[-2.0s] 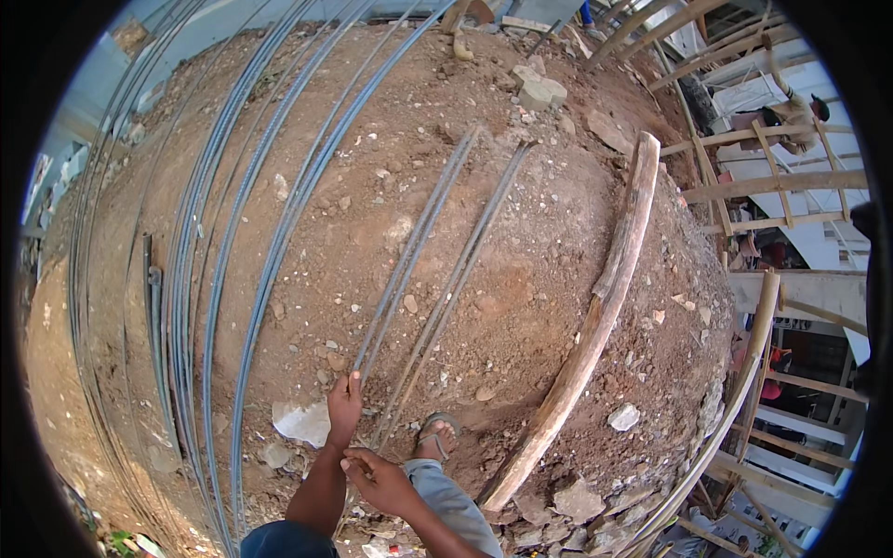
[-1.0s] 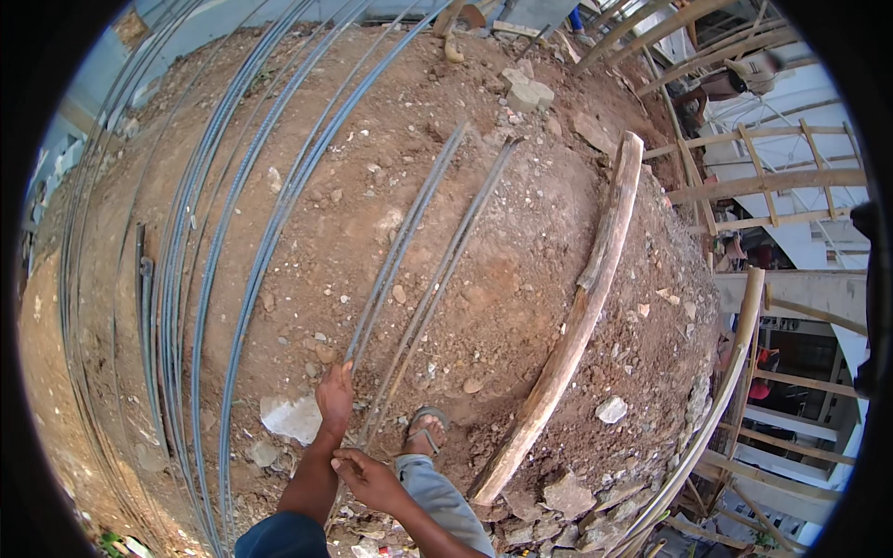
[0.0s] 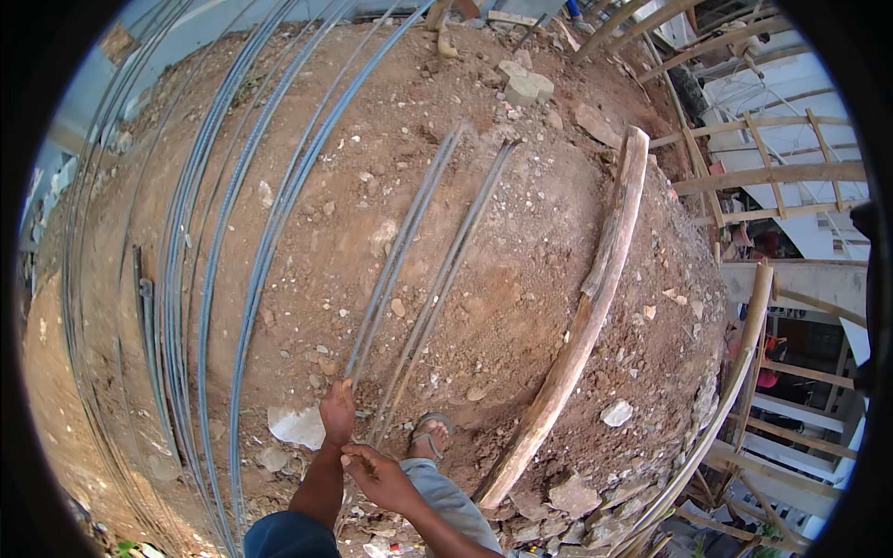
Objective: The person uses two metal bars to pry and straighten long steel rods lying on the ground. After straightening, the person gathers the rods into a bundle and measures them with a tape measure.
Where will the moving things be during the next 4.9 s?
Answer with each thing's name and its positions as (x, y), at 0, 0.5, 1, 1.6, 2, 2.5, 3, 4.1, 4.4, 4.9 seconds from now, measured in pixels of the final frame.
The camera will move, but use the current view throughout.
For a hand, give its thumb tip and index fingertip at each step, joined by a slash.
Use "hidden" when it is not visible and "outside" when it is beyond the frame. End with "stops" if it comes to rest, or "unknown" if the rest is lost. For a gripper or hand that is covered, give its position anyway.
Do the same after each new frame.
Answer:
grey metal pipe: (154, 374) (154, 374) (154, 374) (154, 374) (154, 374) (154, 374) (151, 370) (97, 479) hidden hidden
long steel rod: (375, 293) (329, 333) (379, 308) (405, 285) (293, 353) stops
long steel rod: (385, 296) (336, 336) (384, 310) (409, 286) (300, 358) stops
left hand: (348, 382)/(344, 389) (358, 378)/(352, 384) (361, 390)/(351, 391) (363, 385)/(349, 393) (315, 379)/(308, 392) (160, 308)/(146, 309) (170, 286)/(157, 291) (140, 545)/(86, 460) unknown
right hand: (342, 464)/(342, 455) (344, 457)/(340, 451) (357, 428)/(352, 432) (370, 418)/(361, 426) (368, 418)/(362, 428) (347, 473)/(352, 477) (420, 507)/(428, 518) (292, 514)/(309, 492) (117, 420)/(128, 471) unknown

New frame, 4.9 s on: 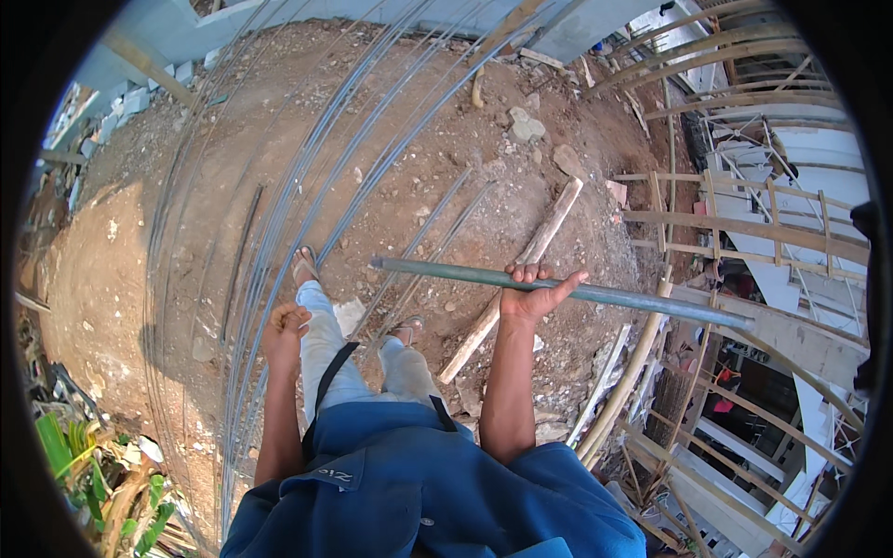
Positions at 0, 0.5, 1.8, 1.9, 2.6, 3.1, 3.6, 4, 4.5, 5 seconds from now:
grey metal pipe: (558, 287) (538, 266) (412, 246) (406, 245) (510, 348) (500, 324) (513, 275) (462, 315) (368, 293) (401, 244)
rusty bending bar with hooked head: (240, 259) (240, 259) hidden hidden (458, 255) (518, 301) (523, 247) (452, 253) (555, 327) (468, 371)
left hand: (296, 312)/(296, 305) (331, 323)/(332, 316) (241, 237)/(236, 243) (234, 226)/(230, 233) (462, 220)/(439, 236) (550, 349)/(545, 333) (551, 313)/(543, 269) (490, 326)/(491, 312) (381, 269)/(384, 261) (376, 200)/(376, 207)
right hand: (587, 281)/(544, 278) (543, 239)/(525, 253) (362, 218)/(362, 235) (368, 214)/(368, 231) (487, 315)/(475, 308) (490, 319)/(498, 313) (471, 285)/(489, 263) (459, 295)/(483, 263) (556, 326)/(552, 314) (491, 363)/(474, 364)

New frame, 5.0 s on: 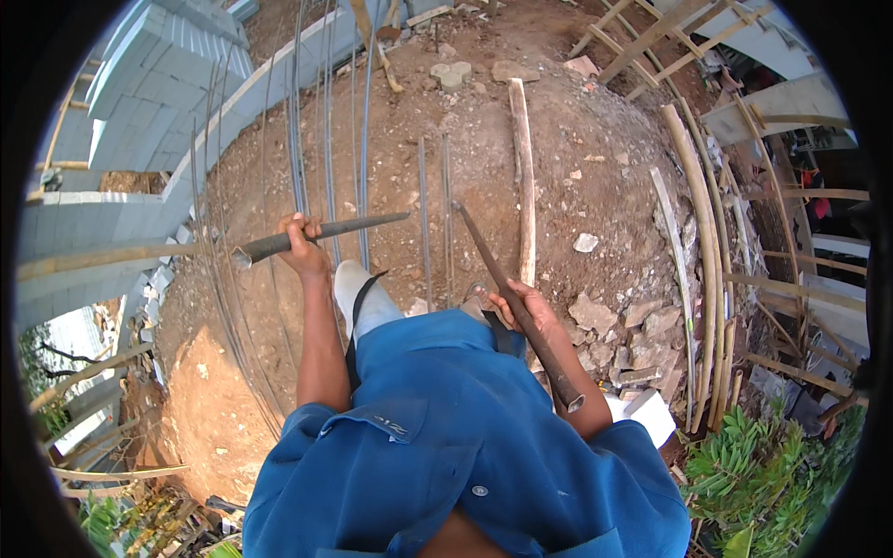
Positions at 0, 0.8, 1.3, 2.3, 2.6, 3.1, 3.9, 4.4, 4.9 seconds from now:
grey metal pipe: (318, 232) (305, 119) (342, 102) (322, 108) (329, 80) (299, 96) (292, 122) (302, 116) (323, 111)
rusty bending bar with hooked head: (513, 300) (455, 254) (457, 232) (498, 197) (490, 214) (483, 229) (460, 238) (463, 238) (490, 245)
long steel rod: (424, 244) (424, 244) (424, 244) (424, 244) (420, 232) (396, 239) (390, 253) (392, 251) (393, 240)
left hand: (297, 218)/(301, 222) (325, 108)/(326, 121) (324, 97)/(326, 112) (292, 103)/(301, 112) (310, 70)/(315, 80) (281, 85)/(284, 93) (273, 121)/(278, 131) (286, 115)/(290, 127) (307, 106)/(312, 122)
right hand: (510, 279)/(497, 288) (448, 238)/(443, 261) (447, 216)/(448, 238) (484, 197)/(496, 209) (472, 210)/(483, 225) (468, 216)/(477, 234) (454, 217)/(456, 238) (456, 220)/(458, 239) (477, 230)/(489, 248)

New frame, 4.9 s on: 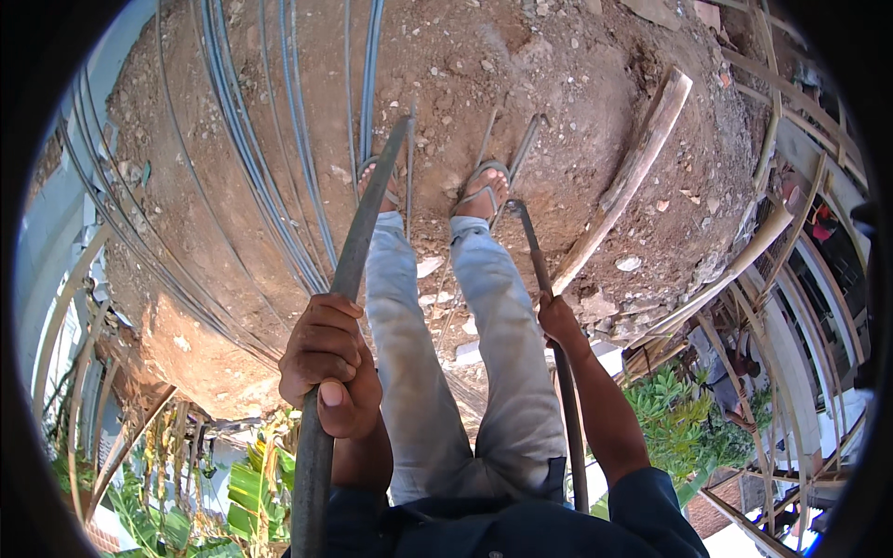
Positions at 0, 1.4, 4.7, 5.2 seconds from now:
grey metal pipe: (343, 286) (282, 223) (217, 155) (197, 109)
rusty bending bar with hooked head: (554, 321) (565, 271) hidden hidden
long steel rod: (407, 216) (410, 204) (401, 175) (402, 178)
left hand: (331, 397)/(345, 375) (252, 241)/(280, 264) unknown
right hand: (543, 293)/(549, 312) (576, 298)/(587, 315) unknown

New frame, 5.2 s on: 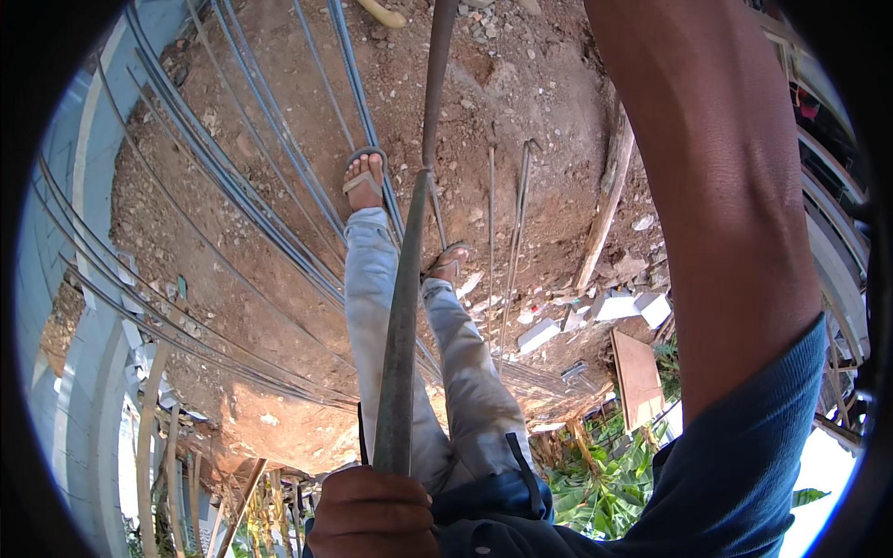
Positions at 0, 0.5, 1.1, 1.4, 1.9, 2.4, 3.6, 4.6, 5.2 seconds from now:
grey metal pipe: (400, 328) (443, 377) (482, 468) (479, 337) (514, 341) (568, 450) (387, 449) (392, 274) (344, 163)
rusty bending bar with hooked head: hidden (460, 51) (614, 515) (597, 458) (608, 462) (698, 479) outside (551, 472) (563, 437)
long steel rod: (442, 237) (560, 318) (617, 428) (611, 365) (611, 407) (589, 454) (523, 471) (575, 369) (545, 350)
left hand: outside outside/(392, 544) (418, 550)/(426, 510) (398, 544)/(408, 503) (549, 477)/(526, 447) (610, 460)/(569, 461) (459, 414)/(448, 421) (182, 508)/(232, 489) unknown

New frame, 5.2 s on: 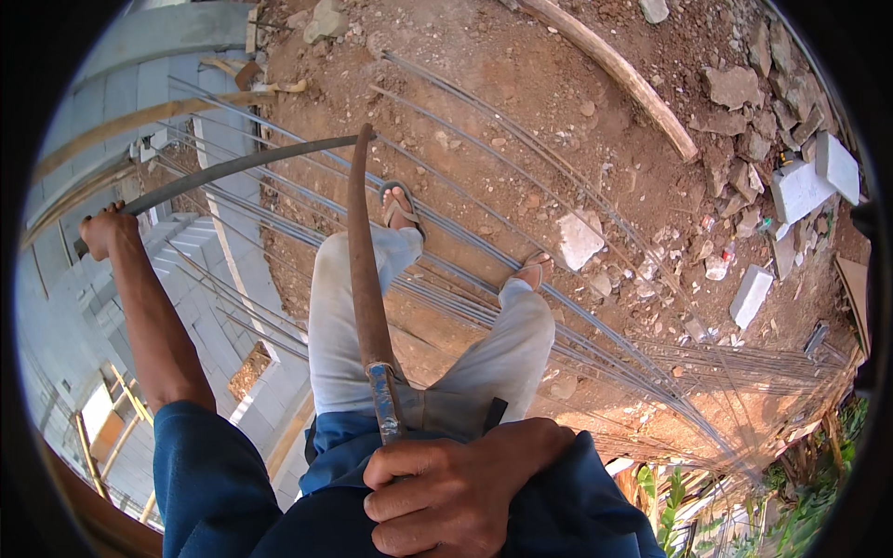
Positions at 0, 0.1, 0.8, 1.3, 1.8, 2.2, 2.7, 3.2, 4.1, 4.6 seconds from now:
grey metal pipe: (212, 173) (210, 173) (170, 210) (148, 281) (150, 296) (150, 292) (148, 281) (165, 242) (220, 213) (176, 205)
rusty bending bar with hooked head: (370, 321) (406, 326) (205, 230) (146, 212) (86, 241) (91, 250) (91, 273) (144, 334) (349, 367) (284, 267)
long steel rod: (481, 206) (487, 209) (106, 294) (174, 301) (168, 324) (174, 329) (128, 359) (120, 355) (427, 246) (167, 374)
left hand: (95, 214)/(93, 209) (90, 224)/(88, 219) (107, 225)/(117, 225) (126, 282)/(143, 292) (134, 277)/(152, 284) (136, 274)/(151, 282) (140, 265)/(149, 276) (120, 253)/(133, 248) (119, 283)/(125, 277) (93, 212)/(103, 212)
right hand: outside/(425, 550) outside/(462, 544) unknown

